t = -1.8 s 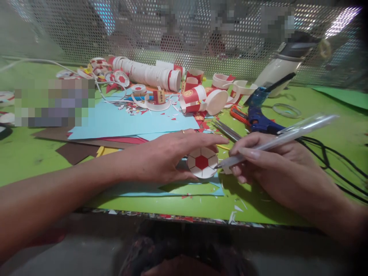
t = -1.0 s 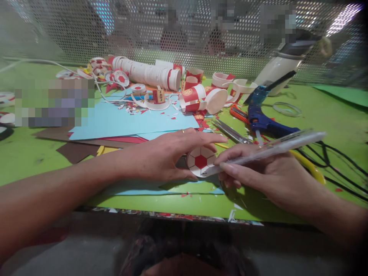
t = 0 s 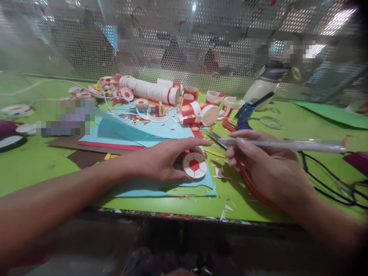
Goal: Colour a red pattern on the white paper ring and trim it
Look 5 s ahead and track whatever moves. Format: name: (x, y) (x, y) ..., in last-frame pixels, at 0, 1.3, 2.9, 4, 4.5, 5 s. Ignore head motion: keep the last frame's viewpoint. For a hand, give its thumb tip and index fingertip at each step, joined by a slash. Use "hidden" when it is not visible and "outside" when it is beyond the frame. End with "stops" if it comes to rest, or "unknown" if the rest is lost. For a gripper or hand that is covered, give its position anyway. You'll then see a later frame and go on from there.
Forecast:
white paper ring with red pattern: (194, 165) (187, 125) (188, 163) stops
translucent white pen: (282, 144) (230, 124) (243, 114) hidden hidden hidden
left hand: (193, 179)/(212, 147) (197, 146)/(198, 108) (185, 178)/(197, 150) (187, 178)/(196, 149) (186, 177)/(195, 149) (188, 177)/(198, 153)
right hand: (238, 142)/(231, 139) (199, 129)/(203, 121) (229, 110)/(227, 117) (289, 112)/(279, 132) (258, 123)/(254, 125) (263, 102)/(261, 109)

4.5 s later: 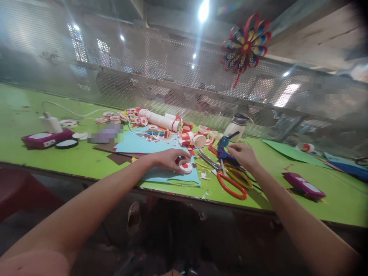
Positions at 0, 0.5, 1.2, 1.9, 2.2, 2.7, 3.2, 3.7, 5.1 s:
white paper ring with red pattern: (185, 166) (186, 166) (186, 166) (188, 162) (186, 162) (186, 158) (185, 155) (185, 159) (183, 163)
left hand: (183, 175)/(190, 160) (185, 174)/(192, 162) (183, 174)/(188, 163) (187, 171)/(190, 159) (187, 170)/(189, 159) (189, 167)/(189, 155) (188, 164)/(186, 153) (185, 167)/(185, 157) (185, 172)/(184, 162)
right hand: (227, 148)/(226, 149) (229, 136)/(229, 140) (215, 143)/(216, 150) (210, 148)/(212, 154) (211, 147)/(212, 152) (232, 140)/(230, 142) (228, 159)/(225, 153) (231, 155)/(223, 150) (204, 144)/(207, 149)

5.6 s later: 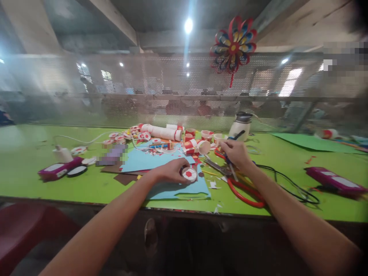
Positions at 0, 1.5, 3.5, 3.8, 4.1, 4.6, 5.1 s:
blue brush with black handle: (237, 136) (237, 136) hidden (250, 123) (217, 143) (209, 150) (211, 146)
small blue paint pot: (231, 140) (231, 140) hidden (238, 130) (208, 154) (200, 161) (201, 161)
left hand: (192, 183)/(190, 171) (191, 179)/(196, 157) (192, 181)/(190, 174) stops

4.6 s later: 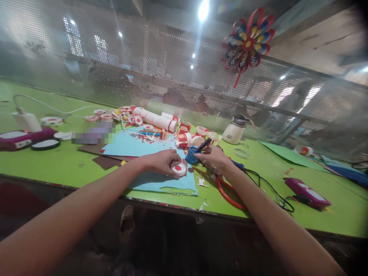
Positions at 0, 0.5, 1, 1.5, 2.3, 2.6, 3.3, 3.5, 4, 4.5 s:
blue brush with black handle: (202, 146) (207, 142) (205, 144) (216, 140) (212, 150) (207, 153) (206, 156) (203, 157) (199, 159) (199, 159)
left hand: (179, 179)/(175, 169) (180, 180)/(178, 169) (180, 179)/(178, 169) (181, 180)/(178, 167) (183, 184)/(183, 166) (183, 183)/(181, 167) (183, 184)/(180, 168) stops
right hand: (194, 154)/(196, 149) (205, 138)/(207, 144) (203, 139)/(205, 146) (221, 131)/(221, 141) (213, 141)/(214, 147) (206, 147)/(204, 152) (197, 153)/(200, 157) (195, 155)/(197, 158) (192, 158)/(193, 160) (191, 158)/(193, 160)

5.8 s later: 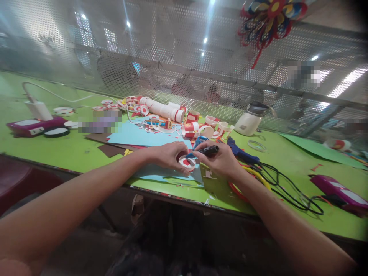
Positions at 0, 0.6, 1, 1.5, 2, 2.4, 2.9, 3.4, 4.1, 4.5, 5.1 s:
blue brush with black handle: (202, 153) (207, 147) (205, 149) (204, 149) (205, 149) (204, 149) (203, 152) (209, 147) (206, 150) stops
right hand: (194, 154)/(195, 154) (199, 146)/(201, 149) (197, 147)/(199, 150) (196, 148)/(199, 151) (196, 148)/(199, 151) (196, 147)/(199, 152) (194, 151)/(198, 154) (200, 145)/(202, 149) (198, 147)/(200, 152) stops

